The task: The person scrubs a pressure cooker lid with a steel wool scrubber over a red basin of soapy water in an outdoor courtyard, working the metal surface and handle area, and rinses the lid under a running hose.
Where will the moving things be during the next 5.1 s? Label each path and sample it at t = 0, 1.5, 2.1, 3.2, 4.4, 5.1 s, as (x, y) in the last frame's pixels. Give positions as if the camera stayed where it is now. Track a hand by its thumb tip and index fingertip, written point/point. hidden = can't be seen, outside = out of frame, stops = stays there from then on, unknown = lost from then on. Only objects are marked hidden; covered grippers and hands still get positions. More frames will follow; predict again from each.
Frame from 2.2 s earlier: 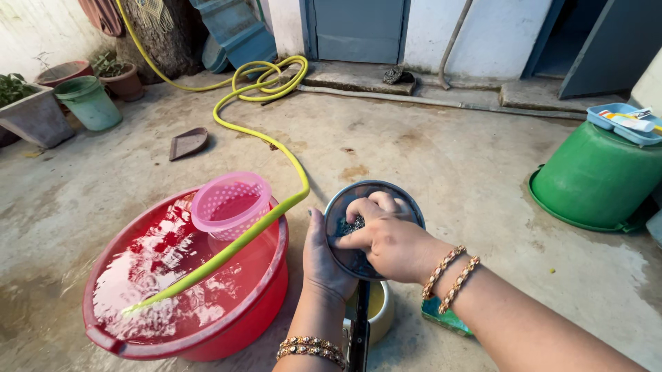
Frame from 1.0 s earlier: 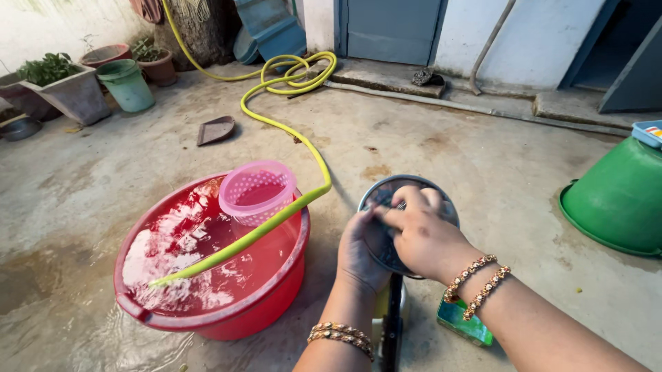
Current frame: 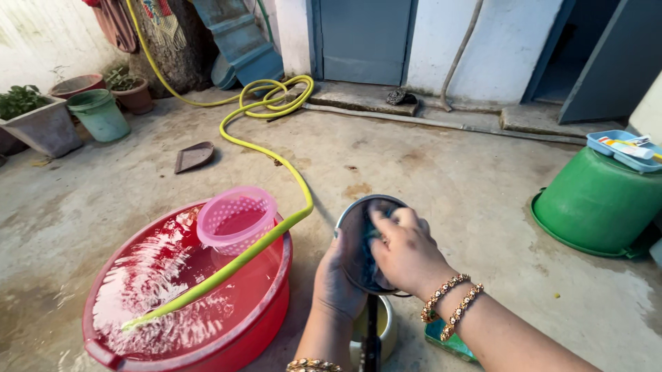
steel pressure cooker lid with black handle: (379, 244) (368, 240) (389, 251) (359, 237) (351, 247) (340, 257)
steel wool scrubber: (376, 234) hidden (365, 244) (372, 231) (347, 219) (347, 222)
left hand: (336, 227)/(368, 211) (323, 225)/(357, 218) (338, 233)/(369, 221) (385, 250)/(342, 212) (375, 256)/(387, 238) (368, 248)/(374, 230)
right hand: (375, 244)/(372, 211) (379, 278)/(346, 275) (368, 249)/(360, 234) (394, 229)/(382, 229) (384, 247)/(372, 228) (377, 256)/(363, 241)

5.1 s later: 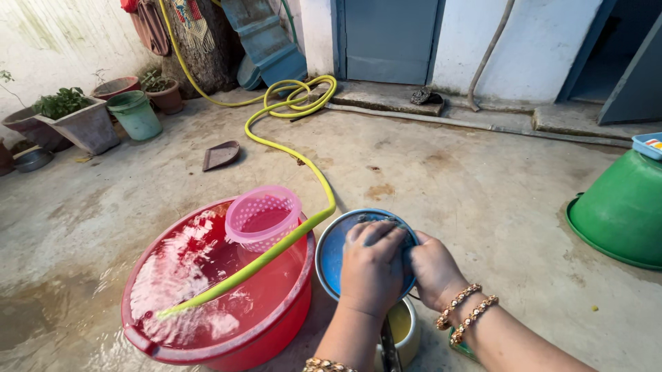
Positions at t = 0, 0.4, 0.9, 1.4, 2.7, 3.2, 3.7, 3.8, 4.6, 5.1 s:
steel pressure cooker lid with black handle: (367, 257) (370, 258) (362, 256) (368, 253) (377, 256) (396, 234) (393, 242) (382, 249) (393, 254) (367, 233)
steel wool scrubber: (376, 222) (352, 224) (388, 223) (362, 223) (380, 225) (389, 221) (393, 227) (387, 228) (366, 223) (336, 218)
left hand: (398, 250)/(405, 231) (359, 233)/(353, 229) (404, 239)/(407, 230) (376, 228)/(380, 217) (397, 244)/(401, 222) (400, 236)/(374, 212) (413, 244)/(390, 239) (406, 242)/(385, 231) (380, 214)/(358, 207) (340, 204)/(334, 216)
right hand: (405, 258)/(391, 242) (399, 265)/(387, 249) (402, 250)/(389, 240) (403, 260)/(392, 242) (415, 254)/(402, 236) (433, 241)/(429, 220) (428, 249)/(419, 229) (420, 249)/(409, 230) (412, 226)/(404, 220) (398, 262)/(389, 248)

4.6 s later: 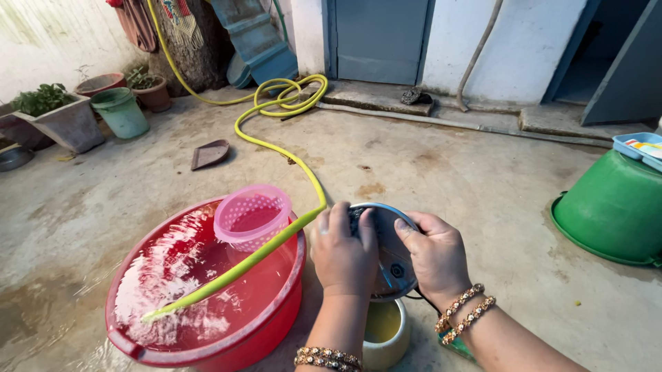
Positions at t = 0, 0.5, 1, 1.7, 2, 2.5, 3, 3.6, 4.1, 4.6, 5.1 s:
steel pressure cooker lid with black handle: (381, 251) (356, 230) (342, 225) (351, 261) (329, 248) (344, 255) (356, 265) (331, 235) (349, 249) (339, 233) (355, 242)
steel wool scrubber: (354, 220) (324, 215) (312, 210) (305, 219) (302, 223) (319, 240) (316, 242) (314, 244) (327, 221) (324, 226) (344, 236)
left hand: (368, 211)/(346, 204) (329, 201)/(323, 213) (314, 197)/(302, 209) (367, 242)/(351, 229) (311, 208)/(292, 216) (341, 240)/(315, 232) (377, 253)/(354, 234) (284, 225)/(300, 239) (368, 253)/(342, 205) (336, 232)/(285, 220) (355, 254)/(350, 212)
right hand: (400, 223)/(393, 217) (386, 259)/(377, 245) (388, 276)/(407, 288) (407, 281)/(431, 286) (383, 290)/(396, 304) (400, 303)/(408, 304) (418, 291)/(437, 296) (373, 291)/(395, 312) (400, 290)/(415, 294) (391, 294)/(408, 296) (416, 296)/(432, 291)

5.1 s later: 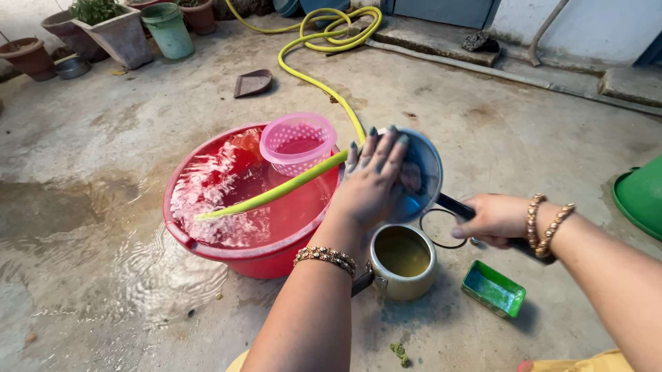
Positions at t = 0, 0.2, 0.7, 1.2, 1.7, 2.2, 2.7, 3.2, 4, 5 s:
steel pressure cooker lid with black handle: (398, 176) (408, 209) (399, 169) (422, 162) (433, 160) (415, 139) (413, 205) (400, 142) (411, 204) (408, 182)
steel wool scrubber: (391, 165) (408, 194) (383, 136) (398, 155) (421, 127) (390, 153) (426, 189) (373, 137) (418, 182) (390, 165)
left hand: (399, 185)/(402, 141) (414, 216)/(431, 173) (384, 140)/(368, 121) (406, 162)/(395, 143) (424, 129)/(411, 116) (398, 148)/(386, 133) (417, 188)/(424, 178) (366, 125)/(357, 121) (425, 191)/(414, 175) (397, 179)/(382, 158)
right hand: (453, 235)/(470, 233) (477, 242)/(497, 235) (455, 217)/(473, 225) (481, 219)/(499, 220) (495, 216)/(514, 225) (448, 213)/(456, 222) (470, 232)/(482, 236) (442, 207)/(462, 219) (475, 227)/(484, 235) (461, 234)/(482, 236)

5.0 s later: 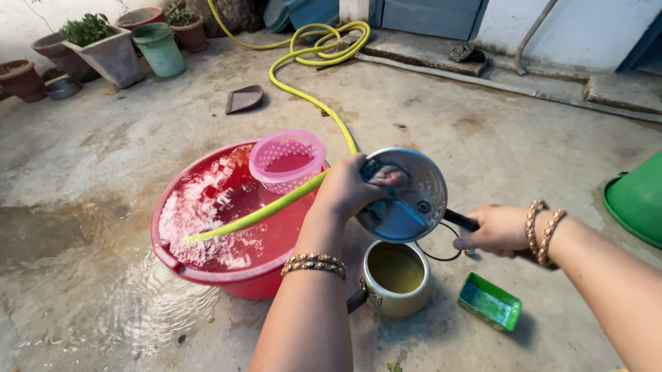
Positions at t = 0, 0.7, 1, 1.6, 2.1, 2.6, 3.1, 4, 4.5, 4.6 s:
steel pressure cooker lid with black handle: (400, 195) (392, 195) (394, 179) (399, 149) (403, 220) (393, 148) (396, 219) (389, 163) (401, 238) (402, 230)
steel wool scrubber: (381, 180) (380, 170) (372, 164) (390, 167) (415, 206) (374, 161) (387, 194) (385, 180) (415, 220) (411, 209)
left hand: (388, 194)/(373, 173) (391, 164)/(372, 154) (369, 155)/(359, 158) (368, 149)/(362, 143) (414, 210)/(413, 190) (356, 145)/(352, 131) (400, 208)/(385, 190) (364, 164)/(362, 164) (418, 229)/(416, 205) (417, 217)/(406, 197)
right hand: (455, 247)/(476, 248) (455, 230)/(470, 240) (450, 225)/(467, 239) (406, 202)/(418, 229) (431, 236)/(455, 249) (414, 207)/(423, 222) (433, 241)/(468, 252) (408, 209)/(423, 230) (433, 249)/(467, 257) (439, 241)/(464, 251)

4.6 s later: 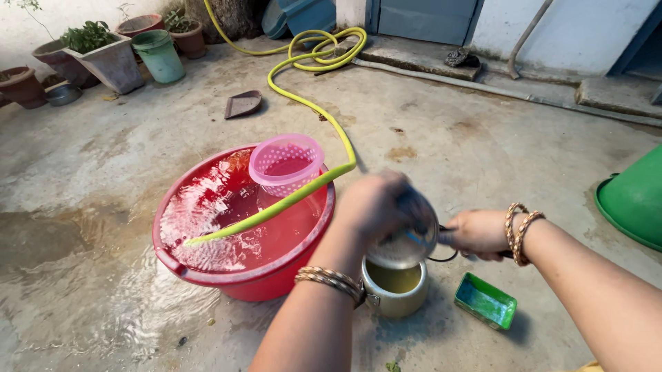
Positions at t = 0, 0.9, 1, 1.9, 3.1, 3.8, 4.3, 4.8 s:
steel pressure cooker lid with black handle: (398, 228) (390, 207) (392, 248) (381, 182) (397, 246) (379, 213) (382, 193) (387, 200)
steel wool scrubber: (408, 208) (372, 193) (405, 228) (361, 173) (414, 240) (380, 195) (394, 191) (391, 182)
left hand: (413, 215)/(402, 196) (385, 195)/(371, 179) (396, 236)/(394, 217) (351, 154)/(344, 164) (415, 256)/(424, 212) (382, 170)/(360, 160) (410, 232)/(383, 168) (401, 195)/(396, 165)
right hand: (434, 239)/(459, 248) (423, 240)/(452, 248) (431, 254)/(463, 260) (417, 209)/(433, 234) (437, 255)/(461, 259) (417, 239)/(436, 252) (419, 229)/(435, 242) (421, 233)/(441, 244)

